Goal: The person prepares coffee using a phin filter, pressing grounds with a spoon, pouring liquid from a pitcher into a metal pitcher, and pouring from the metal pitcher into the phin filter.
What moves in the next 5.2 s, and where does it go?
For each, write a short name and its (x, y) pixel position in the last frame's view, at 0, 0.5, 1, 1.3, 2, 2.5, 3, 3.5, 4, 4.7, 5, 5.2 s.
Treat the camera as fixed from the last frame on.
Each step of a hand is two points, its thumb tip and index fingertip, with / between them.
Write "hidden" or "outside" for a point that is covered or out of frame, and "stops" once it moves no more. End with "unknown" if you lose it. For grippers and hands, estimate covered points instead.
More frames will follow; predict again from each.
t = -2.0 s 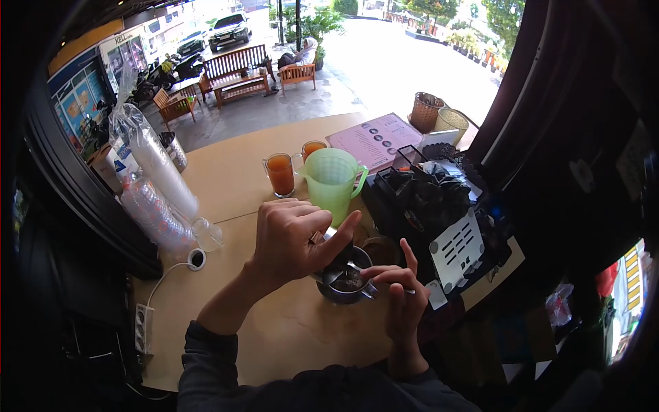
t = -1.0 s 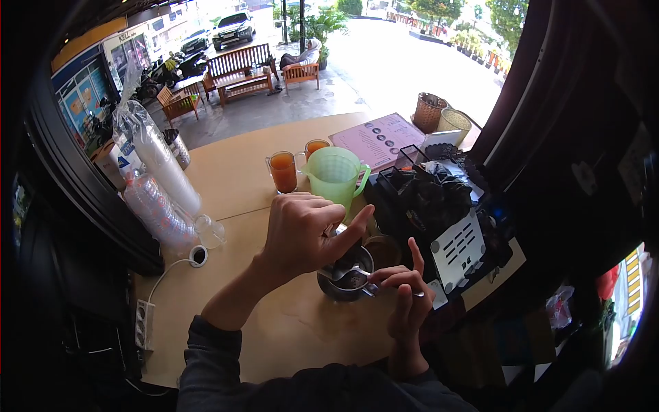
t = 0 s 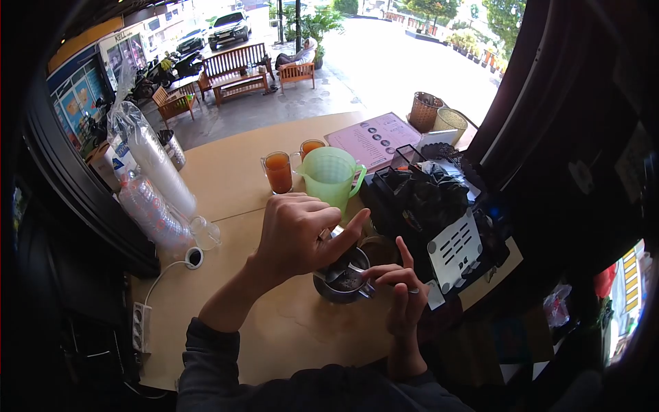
small steel pitcher: (331, 253) (331, 250) (331, 252) (330, 251) (328, 249) (327, 249) (285, 264) (293, 272) stops
metal spoon: (364, 273) (366, 275) (361, 272) (367, 276) (356, 274) (357, 272) (362, 271) (356, 270) (364, 276) (359, 281) (361, 280) (379, 280)
left hand: (357, 217)/(324, 234) (361, 214)/(324, 234) (353, 215)/(319, 236) (360, 215)/(329, 235) (350, 212)/(321, 232) (346, 207)/(316, 231) (275, 218)/(262, 246) (289, 238)/(275, 257) (280, 241)/(269, 261) unknown
right hand: (402, 280)/(380, 283) (396, 291)/(380, 287) (414, 276)/(381, 275) (411, 290)/(384, 282) (402, 283)/(377, 277) (411, 282)/(383, 277) (396, 300)/(382, 281) (365, 310)/(364, 287) (403, 296)/(382, 284) (378, 312)/(370, 294) (384, 317)/(370, 299) (429, 317)/(399, 300)

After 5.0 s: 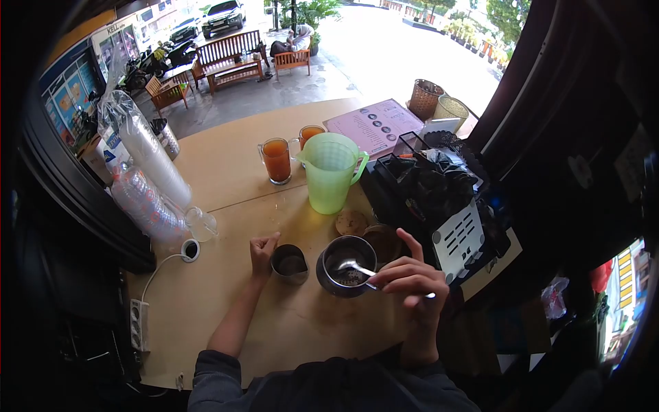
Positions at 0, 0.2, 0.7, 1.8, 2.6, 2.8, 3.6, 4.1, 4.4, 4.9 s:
small steel pitcher: (288, 263) (288, 263) (291, 265) (291, 267) (291, 267) (290, 266) (291, 267) (291, 266) (279, 251) (308, 230)
metal spoon: (372, 274) (390, 274) (394, 262) (400, 243) (395, 243) (396, 244) (405, 247) (427, 256) (391, 262) (382, 265)
right hand: (397, 313)/(380, 294) (444, 312)/(410, 294) (455, 299)/(420, 282) (410, 243)/(408, 245) (405, 249)/(404, 249) (406, 250)/(406, 251) (409, 255)/(411, 255) (483, 276)/(460, 268) (450, 273)/(425, 268) (408, 291)/(400, 278)

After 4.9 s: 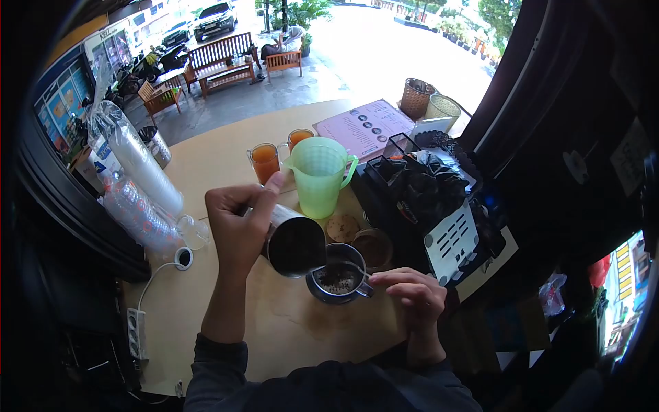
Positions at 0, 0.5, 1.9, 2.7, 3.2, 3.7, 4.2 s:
small steel pitcher: (292, 241) (316, 244) (317, 249) (276, 267) (278, 270) (279, 271) (269, 260)
metal spoon: (369, 275) (378, 274) (365, 269) (353, 273) (352, 273) (353, 267) (355, 264)
left hand: (276, 173)/(266, 218) (327, 190)/(306, 217) (328, 194)/(304, 225) (268, 230)/(257, 251) (270, 240)/(263, 259) (269, 242)/(259, 261) (257, 217)/(244, 245)
right hand: (396, 301)/(388, 287) (427, 291)/(407, 283) (383, 300)/(381, 281) (360, 315)/(369, 292) (375, 304)/(369, 282) (382, 291)/(371, 272) (385, 289)/(369, 270)

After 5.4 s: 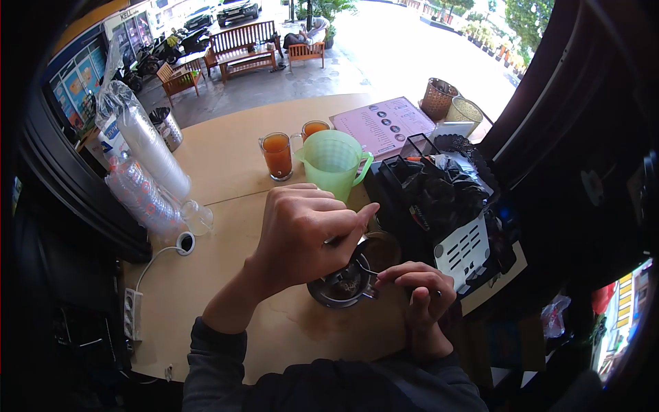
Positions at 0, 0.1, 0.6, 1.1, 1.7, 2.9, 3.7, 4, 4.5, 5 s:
small steel pitcher: (324, 249) (326, 249) (320, 254) (321, 261) (322, 253) (324, 251) (320, 218) (319, 222) (276, 230) (285, 265)
metal spoon: (374, 274) (374, 275) (377, 273) (364, 281) (368, 263) (364, 269) (367, 278) (363, 283) (357, 280) (373, 282)
left hand: (366, 216)/(352, 231) (364, 210)/(336, 235) (357, 221)/(345, 234) (350, 217)/(333, 237) (351, 217)/(324, 243) (353, 219)/(326, 242) (357, 228)/(319, 262) (359, 230)/(322, 265) (260, 178)/(242, 214) (287, 234)/(268, 247)
right hand: (419, 289)/(395, 280) (418, 291)/(396, 283) (434, 289)/(405, 277) (389, 312)/(380, 289) (419, 268)/(387, 271) (428, 271)/(386, 271) (431, 283)/(388, 285) (427, 293)/(386, 288) (407, 310)/(377, 290) (402, 357)/(388, 308)

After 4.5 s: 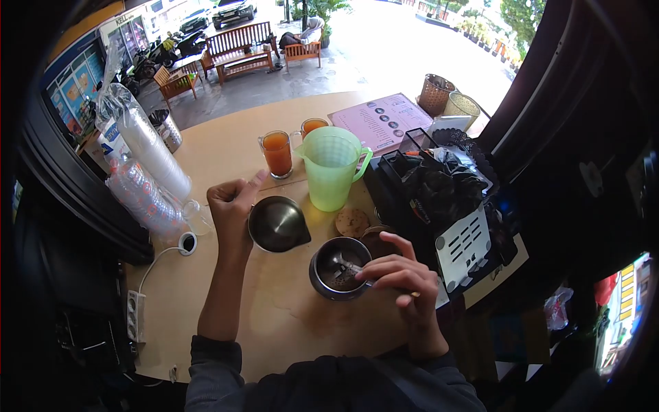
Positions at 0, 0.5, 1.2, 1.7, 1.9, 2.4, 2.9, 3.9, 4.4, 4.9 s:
small steel pitcher: (278, 225) (288, 261) (286, 263) (287, 263) (287, 264) (286, 263) (283, 260) (272, 244) (276, 216) (272, 206)
metal spoon: (360, 271) (375, 272) (361, 270) (365, 272) (364, 274) (368, 273) (371, 279) (331, 295) stops
metal phin filter on a mug: (341, 268) (341, 268) (341, 268) (341, 268) (341, 268) (341, 268) (341, 268) (299, 279) (294, 279) (294, 279)
left hand: (262, 173)/(244, 209) (289, 231)/(270, 244) (283, 234)/(271, 250) (284, 234)/(273, 249) (284, 235)/(272, 249) (285, 235)/(273, 251) (275, 226)/(264, 246) (256, 211)/(249, 234) (249, 184)/(247, 210) (248, 175)/(245, 197)
right hand: (411, 298)/(380, 281) (407, 345)/(392, 298) (420, 309)/(383, 284) (416, 310)/(381, 283) (401, 319)/(379, 286) (415, 325)/(387, 289) (385, 305)/(383, 291) (293, 304)/(321, 245) (360, 177)/(366, 155) (346, 139)/(355, 149)

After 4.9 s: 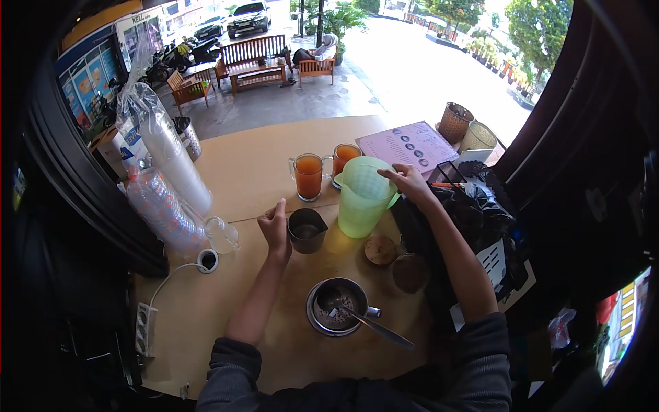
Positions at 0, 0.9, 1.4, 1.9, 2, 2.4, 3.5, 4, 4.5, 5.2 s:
small steel pitcher: (306, 231) (312, 243) (314, 246) (317, 246) (317, 246) (319, 246) (323, 250) (324, 244) (329, 249) (337, 266)
green plastic pitcher: (366, 196) (351, 211) (348, 210) (349, 214) (349, 214) (351, 214) (354, 216) (360, 197) (368, 204) (368, 204)
left hand: (282, 198)/(279, 220) (292, 207)/(286, 229) (295, 210)/(288, 232) (297, 210)/(290, 231) unknown
right hand: (383, 169)/(388, 178) (341, 185)/(349, 178) (336, 186)/(338, 177) (335, 191)/(337, 180) (334, 191)/(337, 181) (336, 192)/(338, 182) (345, 190)/(357, 186) (383, 162)/(381, 177) (422, 225)/(411, 220) (403, 344)/(392, 334)

